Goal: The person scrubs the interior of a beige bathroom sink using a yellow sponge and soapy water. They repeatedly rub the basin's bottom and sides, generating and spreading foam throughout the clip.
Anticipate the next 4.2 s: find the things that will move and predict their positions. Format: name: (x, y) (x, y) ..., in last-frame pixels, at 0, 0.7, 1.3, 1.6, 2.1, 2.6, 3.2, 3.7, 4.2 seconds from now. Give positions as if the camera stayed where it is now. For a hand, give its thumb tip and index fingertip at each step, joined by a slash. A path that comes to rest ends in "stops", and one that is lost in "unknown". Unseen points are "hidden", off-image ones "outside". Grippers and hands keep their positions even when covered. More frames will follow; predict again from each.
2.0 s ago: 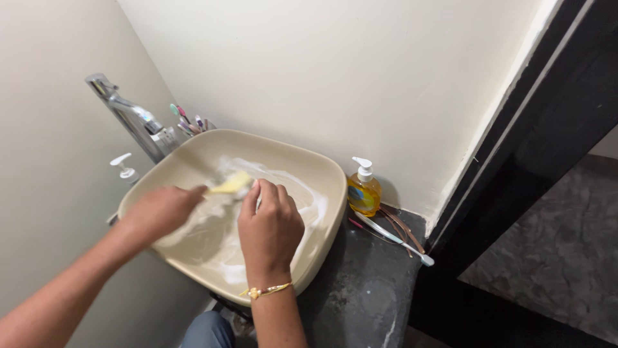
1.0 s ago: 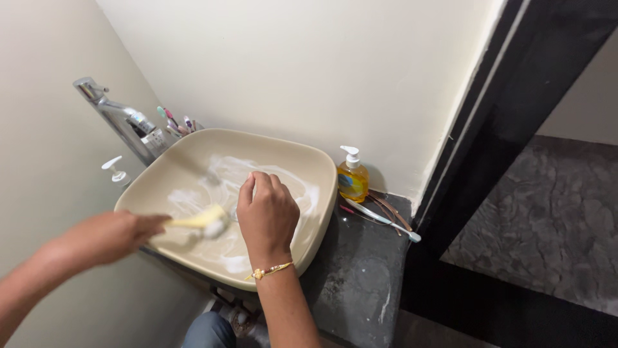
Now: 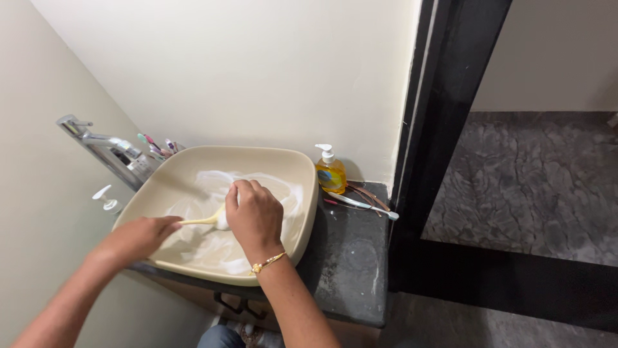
yellow scrub brush: (212, 219) (193, 190) (199, 194) (209, 188) (188, 201) (209, 203) (230, 188) (209, 182) (205, 182)
left hand: (179, 227)/(179, 222) (159, 212)/(174, 196) (178, 218)/(180, 205) (185, 213)/(189, 198) (169, 221)/(175, 210) (183, 220)/(188, 211) (199, 201)/(201, 199) (192, 195)/(194, 194) (187, 192)/(185, 198)

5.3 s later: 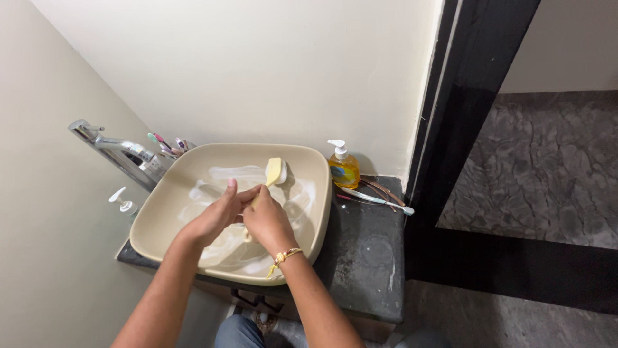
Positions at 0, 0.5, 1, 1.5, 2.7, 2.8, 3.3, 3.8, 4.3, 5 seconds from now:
yellow scrub brush: (273, 175) (215, 184) (285, 187) (259, 192) (237, 212) (244, 215) (269, 206) hidden hidden (260, 187)
left hand: (235, 183)/(261, 189) (174, 178)/(180, 176) (179, 179)/(185, 178) (196, 183)/(199, 183) (200, 186)/(202, 186) (201, 187)/(202, 187) (203, 188)/(203, 188) (200, 188)/(200, 190) (200, 188)/(200, 190) (206, 187)/(202, 188)
right hand: (249, 211)/(263, 192) (220, 203)/(218, 207) (259, 217)/(256, 216) (268, 205)/(267, 210) (244, 230)/(243, 235) (251, 235)/(250, 238) (272, 225)/(269, 231) (273, 241)/(271, 248) (285, 228)/(288, 230) (275, 196)/(275, 200)

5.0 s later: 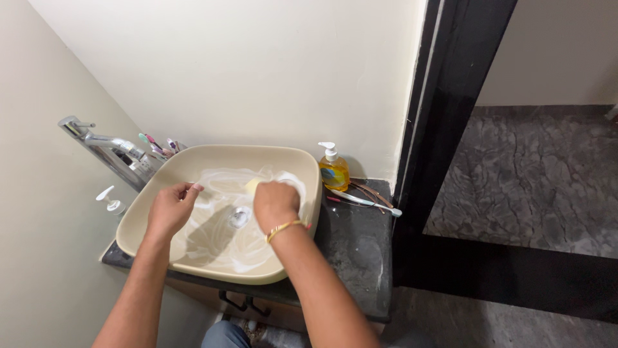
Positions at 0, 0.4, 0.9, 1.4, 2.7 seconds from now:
yellow scrub brush: (253, 186) (277, 171) (256, 173) (292, 192) hidden
right hand: (268, 194)/(267, 199) (282, 189)/(280, 194) (266, 194)/(266, 195) (278, 209)/(274, 211) (260, 237)/(266, 233)

